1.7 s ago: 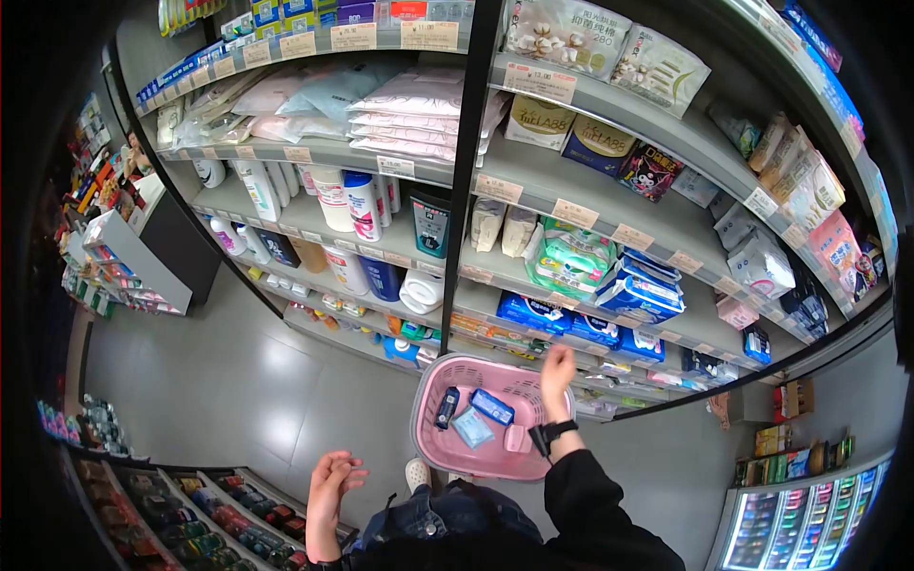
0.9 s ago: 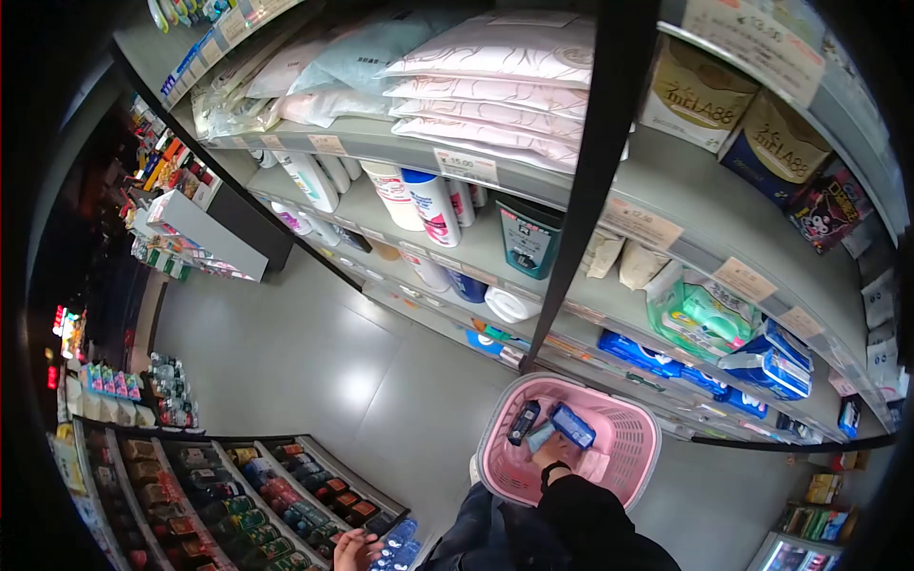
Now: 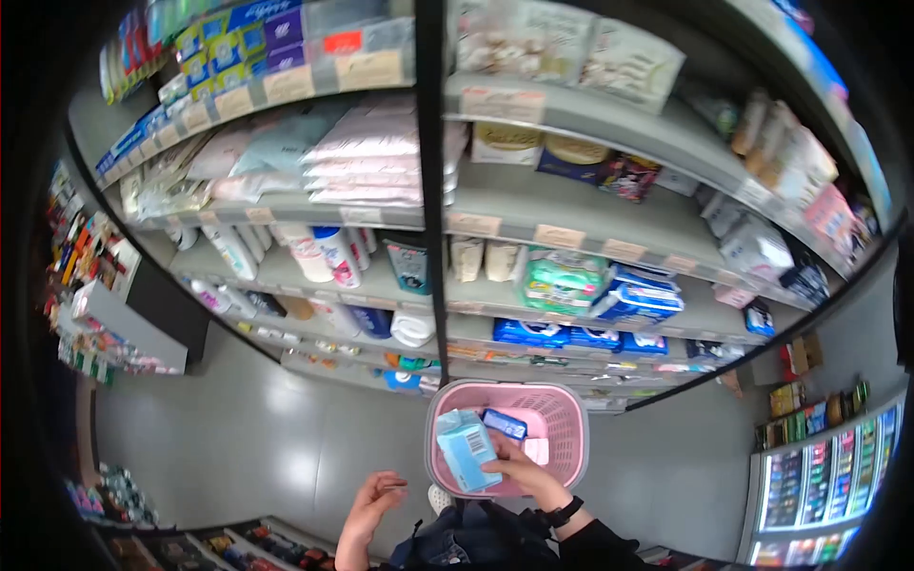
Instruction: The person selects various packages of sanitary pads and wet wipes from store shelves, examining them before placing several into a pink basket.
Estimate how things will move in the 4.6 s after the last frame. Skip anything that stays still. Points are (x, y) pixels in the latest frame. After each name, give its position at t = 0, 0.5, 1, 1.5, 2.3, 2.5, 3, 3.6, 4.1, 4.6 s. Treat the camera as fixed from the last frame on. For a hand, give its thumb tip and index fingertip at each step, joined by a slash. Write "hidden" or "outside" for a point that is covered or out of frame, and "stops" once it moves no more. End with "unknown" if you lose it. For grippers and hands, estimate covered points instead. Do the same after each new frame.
light blue sanitary pad pack: (467, 451) (470, 503) (481, 516) (524, 514) (653, 512) (644, 520) (595, 554) (719, 353) (670, 274) (687, 274)
left hand: (395, 495)/(394, 476) (445, 531)/(438, 481) (454, 521)/(449, 475) (502, 512)/(499, 477) (640, 520)/(623, 496) (625, 527)/(611, 506) (579, 568)/(556, 533) (541, 541)/(536, 521) (546, 522)/(540, 505) (560, 510)/(552, 494)
right hand: (482, 468)/(482, 432) (485, 529)/(484, 480) (504, 546)/(532, 480) (531, 540)/(567, 482) (665, 509)/(665, 480) (664, 512)/(662, 485) (611, 567)/(615, 523) (714, 380)/(740, 354) (680, 278)/(689, 258) (692, 285)/(694, 276)

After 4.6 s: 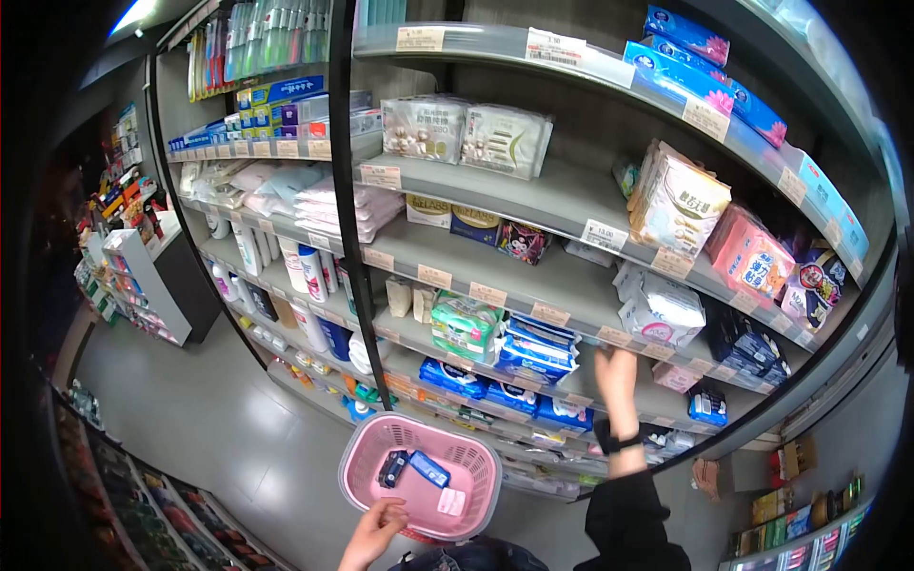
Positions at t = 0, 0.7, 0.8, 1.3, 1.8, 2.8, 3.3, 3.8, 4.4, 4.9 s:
left hand: (403, 517)/(403, 502) (461, 533)/(467, 518) (460, 539)/(464, 525) (448, 565)/(452, 556) outside/(457, 562) (469, 548)/(470, 541) (509, 515)/(513, 507) (478, 496)/(479, 486) (376, 508)/(368, 495) (368, 488)/(370, 478)
right hand: (595, 349)/(601, 342) (382, 556)/(373, 546) (379, 563)/(370, 553) outside outside (409, 569)/(398, 563) (455, 518)/(439, 513) (482, 485)/(476, 473) (492, 473)/(485, 472) (459, 493)/(451, 493)

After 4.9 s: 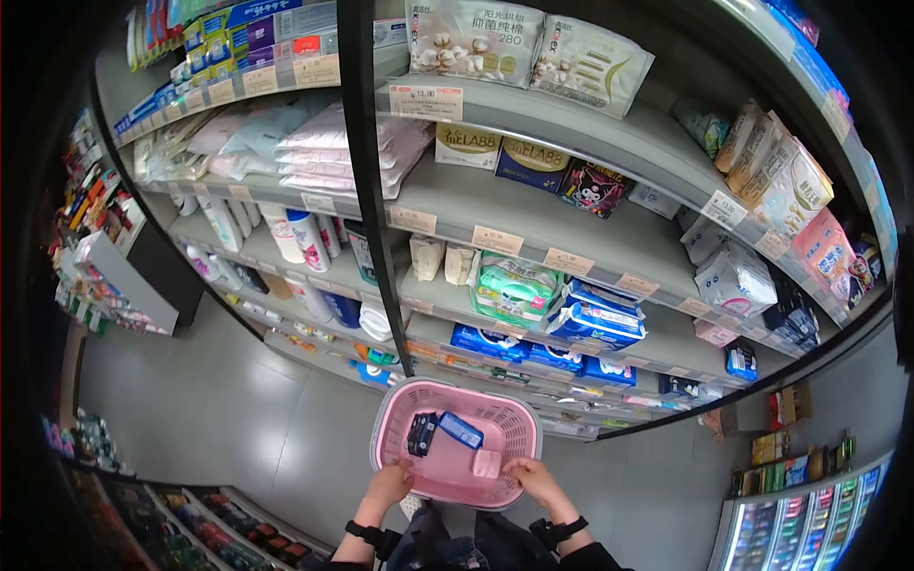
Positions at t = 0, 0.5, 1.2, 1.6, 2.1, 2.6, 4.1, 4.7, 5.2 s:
dark navy sanitary pad pack: (421, 434) (425, 423) (423, 421) (443, 427) (429, 482) (414, 488) (553, 513) (567, 520) (550, 524)
left hand: (411, 478)/(409, 465) (435, 447)/(432, 429) (420, 446)/(423, 437) (434, 436)/(431, 409) (397, 472)/(403, 456) (380, 481)/(382, 462) (556, 525)/(552, 503) (570, 529)/(567, 506) (546, 536)/(542, 510)
right hand: (514, 471)/(505, 472) (560, 521)/(553, 520) (575, 516)/(566, 512) (545, 492)/(536, 485) (455, 500)/(481, 456) (437, 512)/(461, 467) (670, 532)/(677, 503) (645, 530)/(645, 495) (590, 544)/(607, 494)

